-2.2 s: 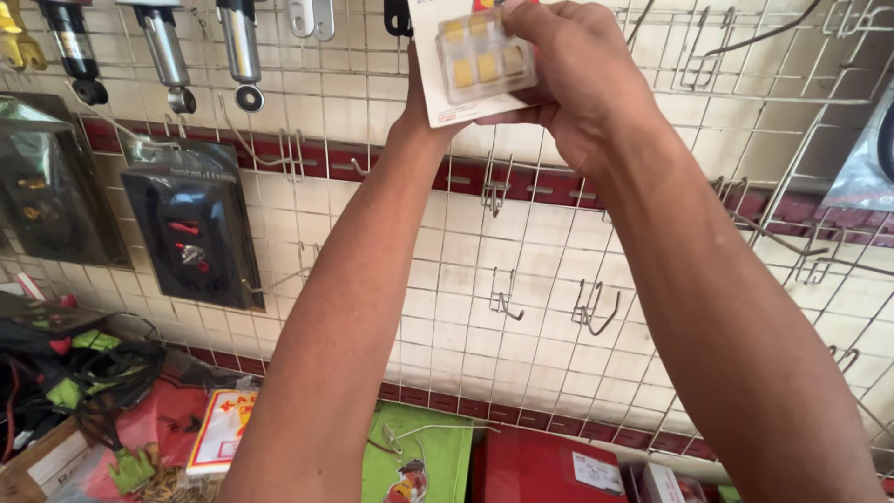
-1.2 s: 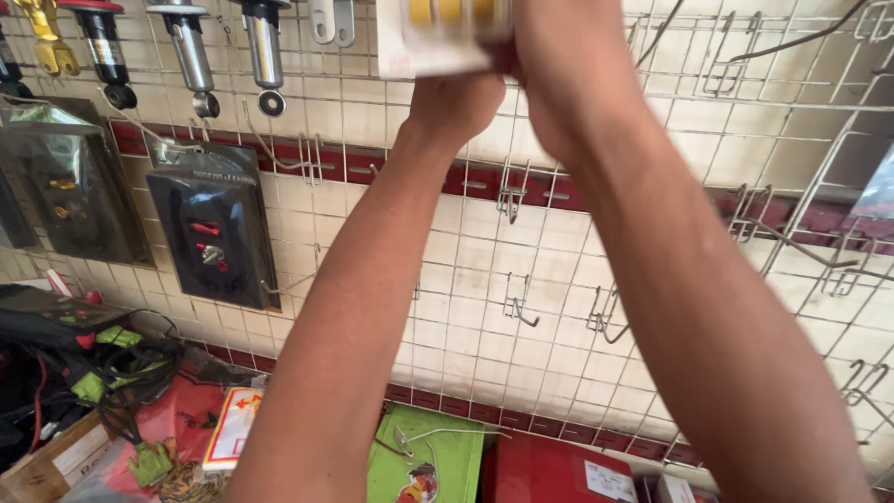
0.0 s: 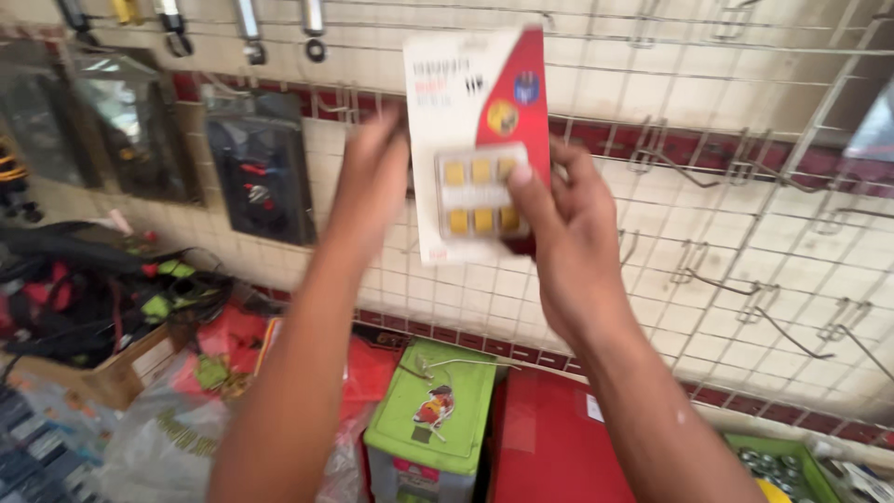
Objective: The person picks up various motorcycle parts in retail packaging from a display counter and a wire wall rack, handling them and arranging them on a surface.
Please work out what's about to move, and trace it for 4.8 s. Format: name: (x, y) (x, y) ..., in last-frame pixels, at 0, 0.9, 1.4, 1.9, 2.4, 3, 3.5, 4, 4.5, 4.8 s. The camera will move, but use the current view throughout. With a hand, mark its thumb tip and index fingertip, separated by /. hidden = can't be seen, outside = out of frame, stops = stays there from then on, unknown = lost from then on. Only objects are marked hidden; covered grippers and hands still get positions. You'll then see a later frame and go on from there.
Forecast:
Yamagata red and white pack of yellow rollers: (478, 147) outside outside hidden hidden hidden hidden hidden hidden hidden
left hand: (416, 126)/(431, 119) outside outside unknown
right hand: (514, 170)/(517, 151) outside outside unknown

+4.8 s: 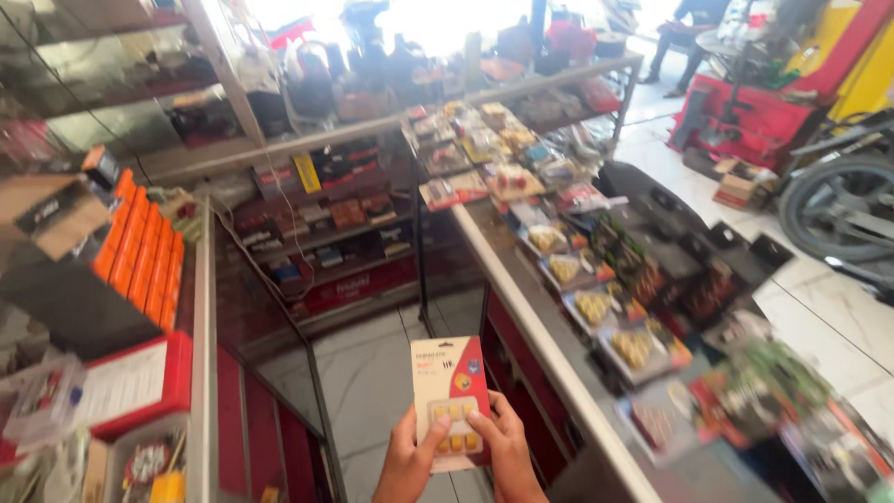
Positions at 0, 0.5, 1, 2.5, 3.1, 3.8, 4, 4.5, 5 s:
Yamagata red and white pack of yellow rollers: (451, 402) (438, 330) (390, 238) (458, 193) (454, 184) (451, 178) (451, 176) (445, 168) (452, 170)
left hand: (444, 419)/(446, 401) (426, 351)/(428, 339) (374, 245)/(381, 251) (425, 185)/(429, 196) (428, 187)/(429, 198) (423, 181)/(425, 190) (424, 182)/(426, 192) (422, 187)/(422, 201) (435, 205)/(431, 213)
right hand: (472, 412)/(470, 393) (453, 333)/(453, 320) (396, 241)/(403, 231) (446, 193)/(465, 203) (440, 183)/(453, 193) (437, 177)/(446, 186) (434, 176)/(447, 184) (427, 167)/(446, 169) (427, 174)/(464, 164)

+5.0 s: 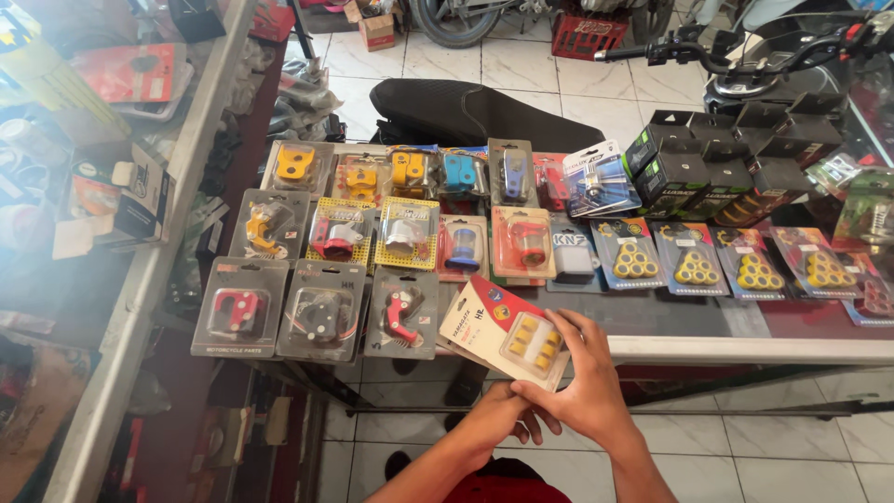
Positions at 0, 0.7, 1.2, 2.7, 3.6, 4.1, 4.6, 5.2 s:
Yamagata red and white pack of yellow rollers: (506, 333) (501, 312) (502, 311) (516, 308) stops
blister pack with gold part: (293, 165) (293, 165) (293, 165) (306, 164) (312, 121) (466, 165) (770, 455) outside
left hand: (534, 392)/(553, 408) (536, 359)/(554, 375) (520, 367)/(522, 378) (286, 146)/(271, 157) (297, 126)/(289, 119) (438, 183)/(437, 143) (757, 458)/(782, 418) outside
right hand: (516, 387)/(548, 313) (524, 352)/(546, 278) (536, 323)/(559, 281) (300, 163)/(332, 154) (296, 137)/(323, 117) (413, 184)/(475, 105) (839, 501)/outside outside

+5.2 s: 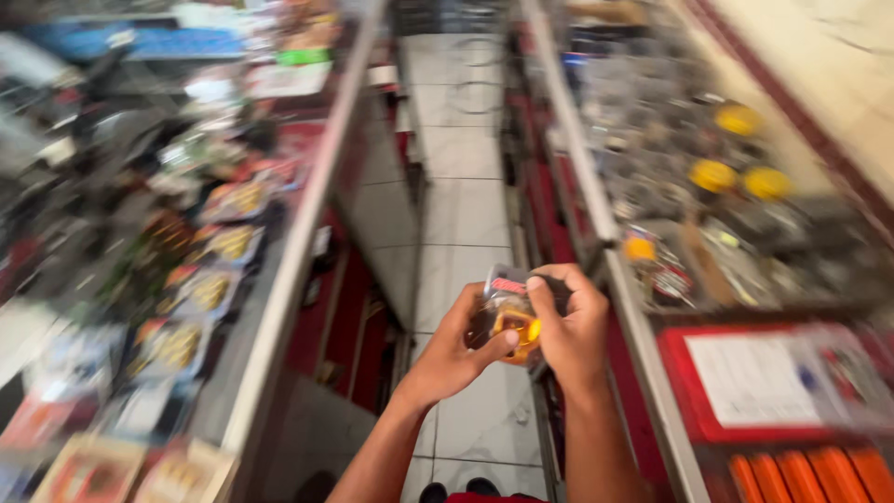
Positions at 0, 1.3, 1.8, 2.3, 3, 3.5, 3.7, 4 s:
blister pack with gold part: (515, 316) hidden hidden outside hidden hidden hidden hidden

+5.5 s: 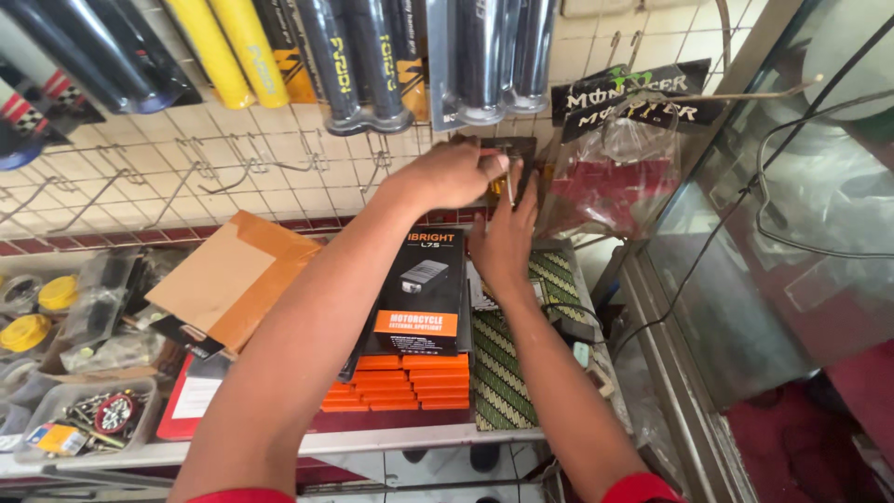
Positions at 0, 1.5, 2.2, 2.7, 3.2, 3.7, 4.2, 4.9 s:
left hand: (507, 161)/(487, 165) outside outside unknown
right hand: (479, 219)/(520, 164) outside unknown

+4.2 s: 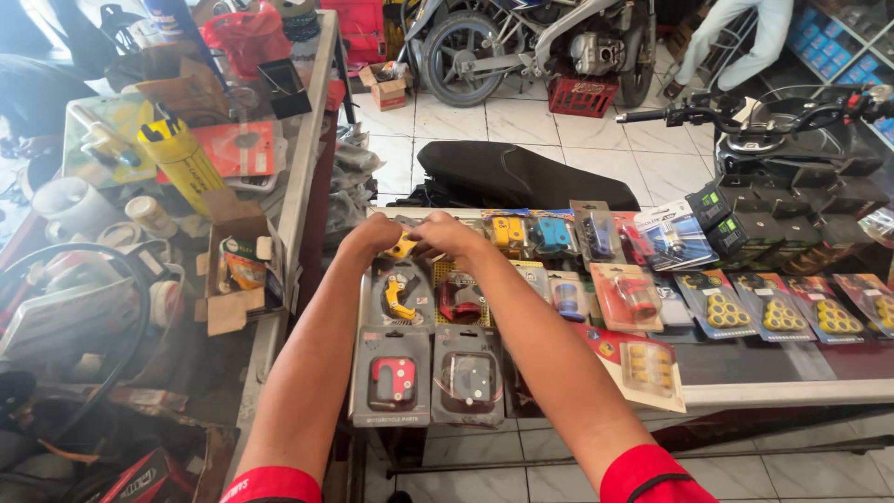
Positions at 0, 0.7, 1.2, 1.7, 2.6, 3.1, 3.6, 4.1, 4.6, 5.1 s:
blister pack with gold part: (404, 243) (392, 224) (440, 191) (627, 298) (863, 496) outside outside outside hidden hidden
left hand: (397, 230)/(394, 235) (388, 234)/(366, 207) (432, 221)/(427, 186) (607, 325)/(605, 267) outside/(865, 477) outside outside outside unknown
right hand: (407, 232)/(411, 240) (412, 229)/(417, 210) (442, 215)/(457, 186) (685, 268)/(635, 265) outside/(882, 487) outside outside unknown

